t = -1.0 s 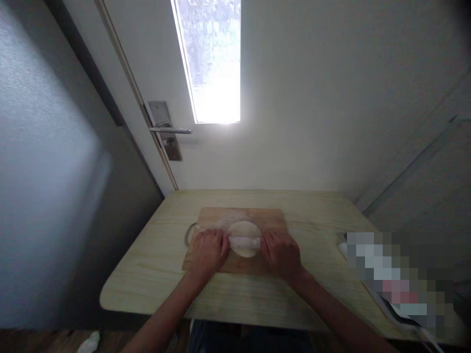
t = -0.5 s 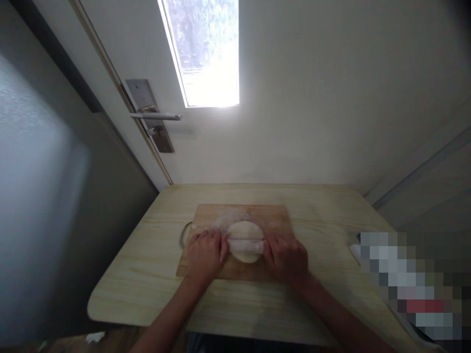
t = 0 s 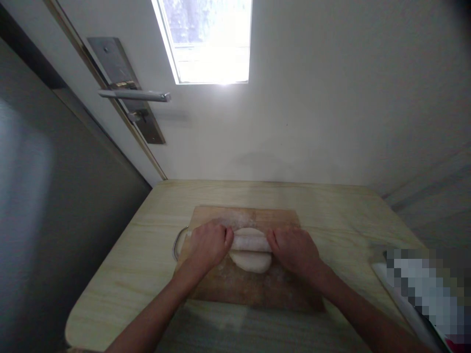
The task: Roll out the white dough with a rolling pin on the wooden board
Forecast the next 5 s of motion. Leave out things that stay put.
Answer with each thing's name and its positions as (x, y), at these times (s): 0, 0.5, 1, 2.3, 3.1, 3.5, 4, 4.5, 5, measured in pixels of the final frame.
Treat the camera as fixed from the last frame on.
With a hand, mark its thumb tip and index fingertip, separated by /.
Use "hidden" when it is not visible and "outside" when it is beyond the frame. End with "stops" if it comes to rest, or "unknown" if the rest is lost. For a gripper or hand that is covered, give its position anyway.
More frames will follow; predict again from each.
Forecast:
wooden rolling pin: (250, 242) (250, 237) (251, 261) (251, 239) (251, 228) (250, 226) (252, 231) (247, 228) (248, 229)
left hand: (230, 227)/(221, 239) (232, 220)/(224, 228) (229, 253)/(223, 254) (230, 222)/(228, 221) (231, 208)/(229, 201) (233, 205)/(230, 200) (240, 234)/(243, 222) (245, 266)/(243, 255) (249, 278)/(250, 254)
right hand: (271, 232)/(276, 243) (268, 225)/(272, 236) (276, 256)/(276, 255) (269, 224)/(269, 223) (265, 211)/(263, 199) (267, 209)/(266, 200) (261, 235)/(267, 229) (261, 236)/(267, 233) (261, 235)/(267, 233)

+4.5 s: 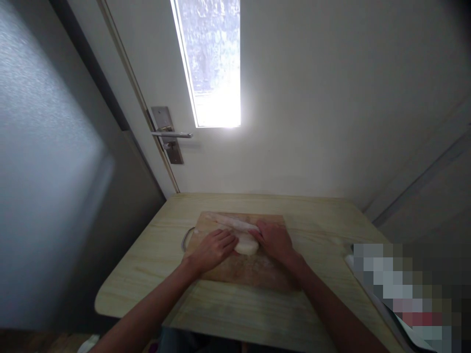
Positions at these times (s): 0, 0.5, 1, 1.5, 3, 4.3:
wooden rolling pin: (241, 226) (241, 226) (243, 226) (243, 225) (250, 206) (239, 229)
white dough: (244, 243) (243, 244) (244, 243) (244, 244) (242, 238) (236, 236)
left hand: (237, 250)/(237, 244) (240, 258)/(242, 241) (243, 253)/(247, 244) (237, 256)/(243, 237) (251, 228)/(245, 215) (222, 218)/(217, 230)
right hand: (251, 229)/(257, 232) (251, 229)/(257, 231) (251, 228)/(257, 231) (251, 228)/(257, 230) (260, 214)/(264, 225) (251, 219)/(255, 228)

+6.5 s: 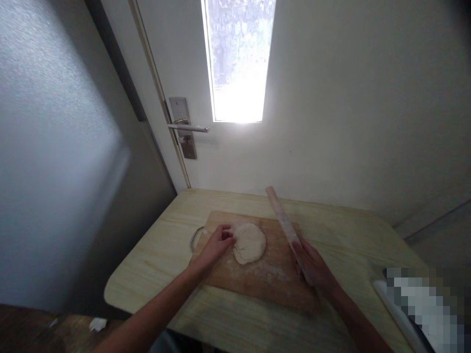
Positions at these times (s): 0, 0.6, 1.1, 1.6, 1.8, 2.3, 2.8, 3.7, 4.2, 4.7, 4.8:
wooden rolling pin: (288, 228) (288, 229) (287, 229) (288, 230) (287, 230) (287, 230) (285, 230) (269, 234) (256, 251) (255, 244) (254, 242)
white dough: (249, 243) (260, 251) (246, 251) (253, 275) (256, 264) (254, 241) (254, 242) (254, 252) stops
left hand: (236, 239)/(234, 229) (260, 276)/(278, 244) (257, 241)/(245, 226) (267, 316)/(286, 275) (271, 287)/(285, 269) (270, 260)/(272, 232) (256, 233)/(255, 219) (224, 212)/(223, 201) (238, 246)/(231, 252) (236, 229)/(229, 244) (236, 227)/(229, 241)
right hand: (294, 242)/(295, 255) (293, 243)/(291, 252) (294, 244)/(292, 253) (295, 244)/(293, 254) (294, 244)/(292, 254) (294, 243)/(293, 253) (293, 243)/(293, 254) (286, 251)/(287, 248) (272, 246)/(281, 252) (271, 231)/(277, 243) (271, 227)/(277, 239)

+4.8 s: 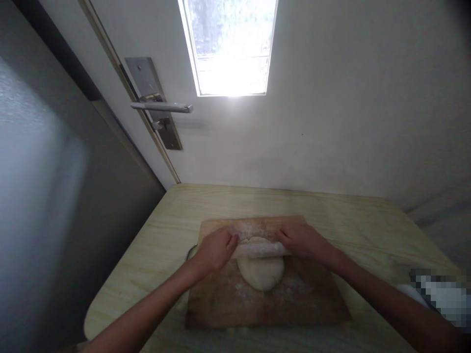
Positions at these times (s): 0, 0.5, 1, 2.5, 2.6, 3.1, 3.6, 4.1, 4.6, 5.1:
wooden rolling pin: (259, 250) (257, 235) (260, 243) (262, 249) (262, 244) (261, 241) (260, 274) (266, 271) (272, 258) (274, 252)
left hand: (236, 234)/(230, 250) (232, 215)/(226, 223) (235, 229)/(227, 237) (238, 227)/(229, 239) (239, 221)/(230, 233) (239, 219)/(231, 226) (232, 251)/(228, 254) (243, 238)/(237, 239) (255, 219)/(254, 212) (261, 208)/(259, 204)
right hand: (278, 231)/(284, 242) (275, 212)/(278, 218) (282, 226)/(283, 232) (286, 243)/(286, 251) (284, 239)/(284, 246) (286, 236)/(289, 245) (291, 289)/(290, 284) (285, 280)/(287, 254) (289, 261)/(288, 239) (292, 254)/(289, 237)

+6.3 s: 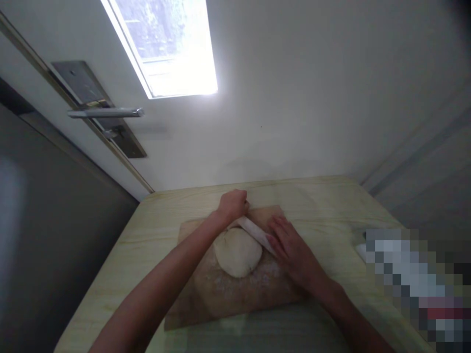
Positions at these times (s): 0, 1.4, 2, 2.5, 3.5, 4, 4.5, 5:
wooden rolling pin: (258, 233) (241, 245) (241, 232) (243, 230) (237, 239) (237, 228) (238, 243) (241, 248)
left hand: (244, 202)/(243, 202) (227, 230)/(227, 222) (226, 207)/(226, 207) (224, 208)/(223, 209) (214, 228)/(212, 210) (212, 208)/(211, 206) (220, 232)/(219, 218) (214, 244)/(211, 224)
right hand: (268, 238)/(267, 225) (253, 242)/(249, 224) (253, 217)/(252, 206) (254, 218)/(253, 208) (248, 229)/(244, 219) (242, 210)/(243, 204) (245, 238)/(244, 225) (244, 253)/(240, 233)

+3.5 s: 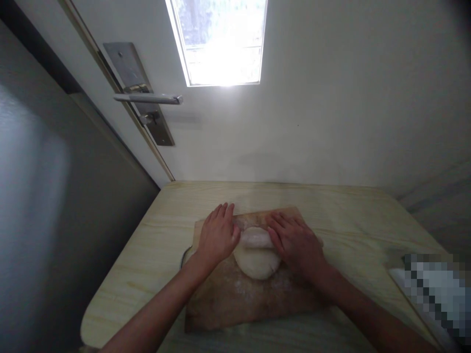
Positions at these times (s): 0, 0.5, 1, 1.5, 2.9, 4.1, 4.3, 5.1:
wooden rolling pin: (258, 239) (256, 227) (260, 244) (263, 250) (249, 222) (258, 229) (257, 224) (255, 218)
left hand: (234, 225)/(234, 206) (233, 204)/(231, 201) (241, 230)/(240, 214) (235, 240)/(232, 220) (231, 210)/(228, 203) (243, 213)/(240, 202) (243, 210)/(238, 199) (241, 207)/(237, 200)
right hand: (271, 231)/(265, 219) (264, 211)/(264, 204) (269, 241)/(267, 227) (267, 256)/(263, 234) (252, 204)/(252, 203) (275, 218)/(269, 205) (272, 212)/(266, 199) (269, 205)/(267, 205)

